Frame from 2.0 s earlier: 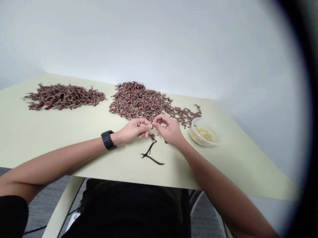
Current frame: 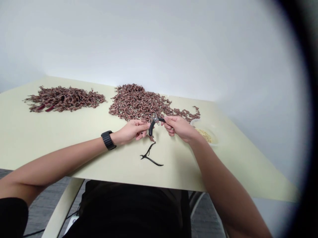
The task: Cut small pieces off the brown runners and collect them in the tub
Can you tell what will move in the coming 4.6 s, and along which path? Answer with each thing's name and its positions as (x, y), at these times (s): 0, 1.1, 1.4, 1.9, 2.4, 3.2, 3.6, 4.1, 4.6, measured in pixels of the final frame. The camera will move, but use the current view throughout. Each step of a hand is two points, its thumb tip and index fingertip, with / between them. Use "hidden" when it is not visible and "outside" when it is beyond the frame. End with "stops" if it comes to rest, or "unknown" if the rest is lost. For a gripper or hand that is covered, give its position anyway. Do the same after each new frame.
small brown runner piece: (149, 126) (149, 125) (149, 122) (147, 119) stops
left hand: (151, 125)/(147, 134) (152, 126)/(144, 135) (151, 124)/(144, 134) (148, 120)/(148, 121) (149, 120)/(149, 119) (149, 121)/(149, 121) (149, 122)/(150, 118) (143, 120)/(147, 110) (147, 118)/(146, 122)
right hand: (164, 117)/(163, 125) (148, 134)/(154, 118) (151, 128)/(153, 119) (154, 125)/(157, 127) (154, 126)/(156, 128) (153, 125)/(156, 129) (154, 124)/(156, 130) (156, 120)/(154, 129) (154, 126)/(156, 124)

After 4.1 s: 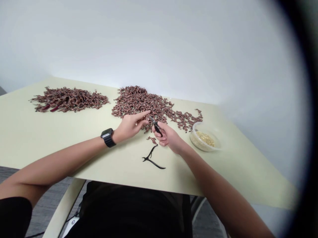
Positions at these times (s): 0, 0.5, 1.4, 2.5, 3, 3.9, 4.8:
left hand: (146, 122)/(149, 112) (150, 121)/(148, 125) (147, 123)/(145, 118) (147, 121)/(142, 124) (148, 121)/(143, 125) (145, 123)/(146, 118) (149, 121)/(145, 124)
right hand: (158, 122)/(156, 131) (157, 129)/(158, 127) (156, 123)/(153, 132) (157, 129)/(157, 127) (156, 129)/(158, 129) (157, 122)/(155, 133) (155, 129)/(156, 129)

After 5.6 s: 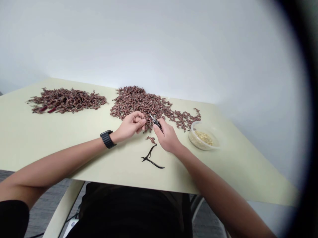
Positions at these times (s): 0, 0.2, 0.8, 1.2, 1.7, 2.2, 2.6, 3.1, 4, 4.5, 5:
black-handled pliers with silver jaws: (156, 122) (155, 124) (151, 125) (156, 123) (155, 124) (155, 124) (154, 124) (152, 128) (154, 125) (151, 127) (158, 122)
left hand: (147, 120)/(145, 119) (147, 119)/(146, 121) (147, 123)/(144, 119) (147, 123)/(144, 119) (147, 121)/(142, 125) (146, 122)/(141, 125) (148, 120)/(144, 122) (146, 125)/(144, 121) (145, 118)/(144, 121) (147, 124)/(144, 121) (146, 119)/(144, 118)
right hand: (154, 126)/(157, 129) (155, 128)/(156, 128) (153, 125)/(153, 132) (158, 120)/(154, 129) (155, 129)/(156, 127) (155, 129)/(157, 129) (154, 128)/(155, 130) (155, 123)/(152, 133) (154, 129)/(154, 127) (153, 125)/(152, 132) (156, 125)/(158, 127)

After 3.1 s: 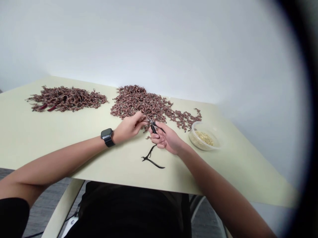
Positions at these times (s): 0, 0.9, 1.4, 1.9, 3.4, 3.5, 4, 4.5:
black-handled pliers with silver jaws: (153, 127) (155, 124) (152, 126) (159, 121) (157, 123) (157, 123) (157, 123) (154, 125)
left hand: (147, 124)/(145, 121) (146, 117)/(144, 121) (148, 123)/(145, 120) (147, 118)/(145, 117) (147, 118)/(147, 120) (147, 118)/(148, 120) (147, 118)/(147, 120) (144, 124)/(145, 120)
right hand: (155, 122)/(152, 132) (155, 128)/(155, 127) (154, 124)/(152, 132) (157, 124)/(159, 126) (157, 127)/(158, 125) (157, 127)/(158, 124) (156, 127)/(157, 126) (157, 122)/(154, 132)

